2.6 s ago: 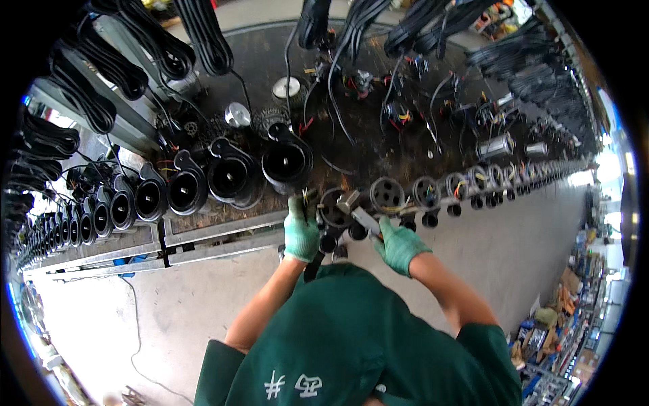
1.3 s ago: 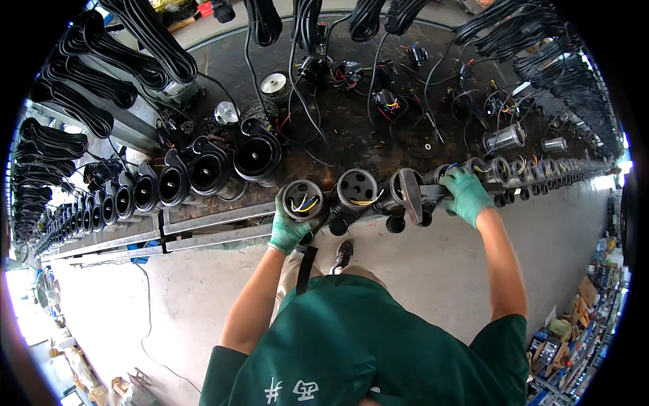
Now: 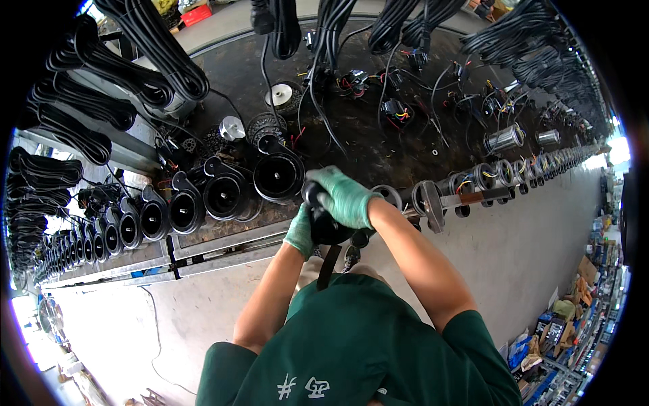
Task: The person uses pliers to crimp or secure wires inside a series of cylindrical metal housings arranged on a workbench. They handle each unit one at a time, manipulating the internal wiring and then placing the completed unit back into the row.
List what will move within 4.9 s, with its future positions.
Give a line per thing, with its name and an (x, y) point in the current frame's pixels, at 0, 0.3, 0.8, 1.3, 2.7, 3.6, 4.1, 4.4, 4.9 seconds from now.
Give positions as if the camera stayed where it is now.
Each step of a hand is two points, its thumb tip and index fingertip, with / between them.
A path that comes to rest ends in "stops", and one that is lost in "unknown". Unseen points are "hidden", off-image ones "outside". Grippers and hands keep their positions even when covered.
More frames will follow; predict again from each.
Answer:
metal hammer: (451, 201) (451, 201) (451, 201) (451, 201) (419, 207) (412, 206) (412, 208) (407, 210) (402, 216)
steel pump housing with black base: (324, 215) (319, 180) (321, 161) stops
steel pump housing with black base: (383, 200) (383, 200) (383, 200) (383, 200) (377, 205) (378, 207) (377, 209) (377, 206) (375, 214)
left hand: (306, 195)/(325, 196) (327, 191)/(320, 182) (325, 169)/(327, 166) (327, 169)/(335, 175) (364, 211)/(355, 187) (359, 209)/(361, 195) (356, 210)/(358, 195) stops
right hand: (324, 199)/(312, 178) (328, 162)/(327, 137) (338, 163)/(331, 134) (457, 188)/(449, 163) (425, 236)/(431, 226) (423, 230)/(427, 218) (421, 226)/(428, 213) (415, 230)/(421, 213) (414, 230)/(418, 216)

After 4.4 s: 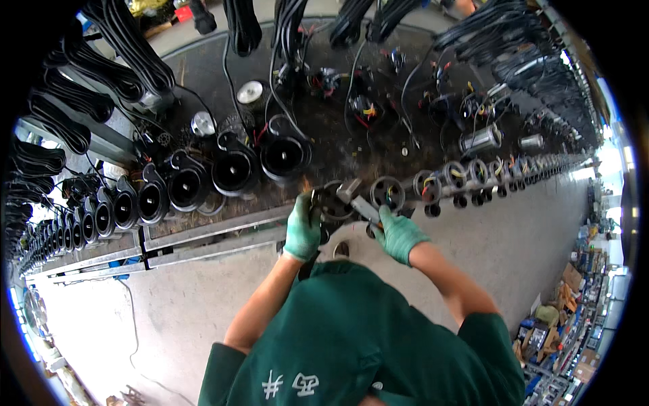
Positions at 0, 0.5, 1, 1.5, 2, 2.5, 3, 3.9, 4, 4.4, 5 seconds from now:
metal hammer: (365, 209) (360, 215) (446, 202) (450, 191) (451, 184) (451, 184) (451, 184) (451, 184) (451, 184) (451, 184) (446, 192)
steel pump housing with black base: (334, 204) (332, 211) (329, 209) (327, 193) (329, 164) (330, 164) (336, 164) (330, 149) stops
left hand: (315, 206)/(317, 192) (314, 211)/(316, 195) (339, 228)/(312, 195) (346, 208)/(318, 179) (343, 164)/(318, 148) (328, 168)/(317, 160) (319, 182)/(315, 174) (329, 159)/(323, 154) (331, 159)/(327, 154) (334, 192)/(322, 177) (378, 196)/(370, 182)
right hand: (374, 230)/(382, 214) (374, 230)/(379, 216) (455, 209)/(455, 200) (451, 194)/(443, 181) (337, 219)/(332, 213) (338, 206)/(334, 200) (342, 169)/(338, 160) (335, 148)/(338, 133) (338, 146)/(340, 133) (450, 181)/(441, 167) (454, 197)/(451, 183)

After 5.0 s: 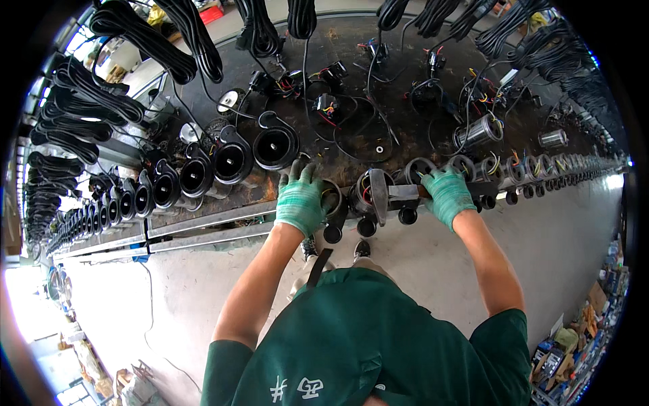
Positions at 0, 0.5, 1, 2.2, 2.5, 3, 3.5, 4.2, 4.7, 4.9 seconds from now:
metal hammer: (404, 193) (401, 210) (400, 218) (375, 219) (371, 218) (368, 214) (376, 216) (384, 206) (381, 175) (354, 166)
left hand: (328, 196)/(320, 181) (331, 206)/(332, 192) (327, 208)/(327, 189) (327, 209)/(327, 186) (333, 211)/(330, 182) (326, 201)/(332, 189) (331, 204)/(321, 183) (332, 199)/(330, 195) (346, 209)/(345, 204) (350, 216)/(347, 205)
right hand: (431, 199)/(427, 182) (406, 235)/(411, 231) (403, 242)/(408, 243) (386, 244)/(392, 236) (383, 243)/(389, 237) (381, 239)/(388, 234) (385, 244)/(393, 242) (398, 229)/(403, 226) (414, 197)/(420, 190) (387, 175)/(394, 163)

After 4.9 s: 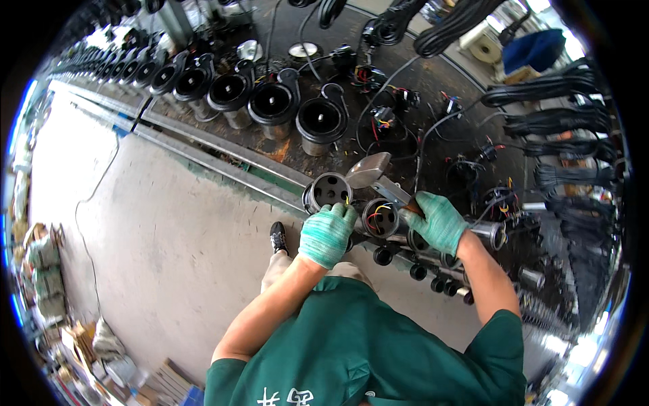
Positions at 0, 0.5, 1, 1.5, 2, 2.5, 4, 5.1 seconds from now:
metal hammer: (391, 191) (365, 175) (375, 172) (371, 176) (358, 188) (359, 182) (439, 226) (445, 246)
steel pump housing with black base: (329, 194) (328, 194) (330, 193) (326, 191) (325, 193) (324, 193) (327, 196) (357, 158)
left hand: (343, 225)/(348, 214) (344, 221)/(346, 209) (338, 200)/(330, 180) (339, 211)/(340, 203) (343, 220)/(346, 208) (343, 221)/(345, 208) (324, 214)/(296, 182) (362, 178)/(349, 143)
right hand: (402, 215)/(412, 209) (385, 194)/(393, 184) (395, 192)/(403, 185) (391, 195)/(398, 186) (379, 201)/(387, 187) (380, 192)/(386, 180) (454, 240)/(461, 226) (332, 205)/(338, 195)

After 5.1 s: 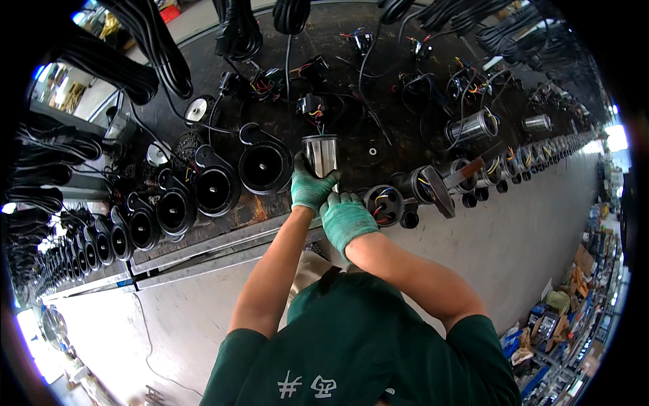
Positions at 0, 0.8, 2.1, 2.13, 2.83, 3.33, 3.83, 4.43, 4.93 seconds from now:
metal hammer: (453, 181) (453, 181) (453, 181) (453, 181) (453, 181) (448, 182) (415, 214) (428, 208) (432, 208)
steel pump housing with black base: (321, 165) (321, 170) (316, 154) stops
left hand: (340, 174)/(303, 154) (337, 180)/(305, 153) (323, 163)/(314, 156) (322, 162)/(312, 155) (353, 214)/(347, 188) (378, 227)/(382, 211) (379, 240)/(385, 225) stops
right hand: (335, 222)/(333, 208) (326, 226)/(324, 216) (327, 137)/(315, 110) (327, 136)/(315, 109) (462, 185)/(447, 173) (464, 185)/(459, 168) (422, 233)/(426, 218) (427, 229)/(434, 210) (425, 229)/(434, 212)

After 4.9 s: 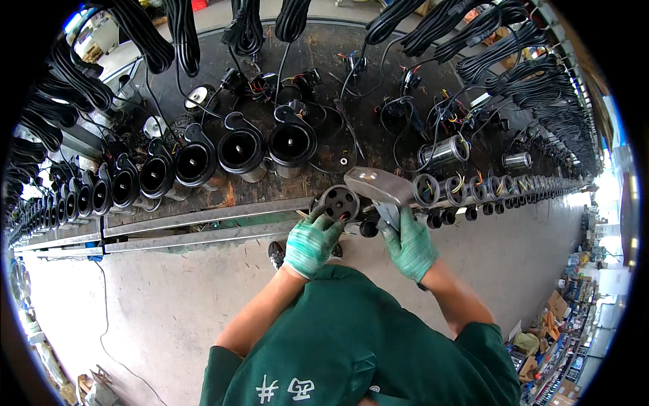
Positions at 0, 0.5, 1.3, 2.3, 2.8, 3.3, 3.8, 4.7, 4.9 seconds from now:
metal hammer: (388, 210) (382, 211) (361, 208) (444, 196) (445, 196) (450, 194) stops
steel pump housing with black base: (339, 205) (340, 205) (335, 204) (331, 206) (319, 210) (323, 168) (323, 166) (338, 151) (340, 150)
left hand: (335, 238)/(343, 224) (336, 240)/(344, 224) (336, 238)/(341, 222) (330, 232)/(331, 212) (347, 223)/(315, 193) (341, 179)/(319, 162) (327, 166)/(323, 165) (341, 153)/(335, 150) (340, 150)/(336, 149)
right hand: (379, 229)/(391, 216) (377, 227)/(388, 215) (371, 225)/(378, 213) (452, 206)/(452, 192) (453, 201)/(446, 188) (330, 230)/(324, 213) (341, 191)/(330, 175) (348, 142)/(344, 113) (349, 142)/(347, 114)

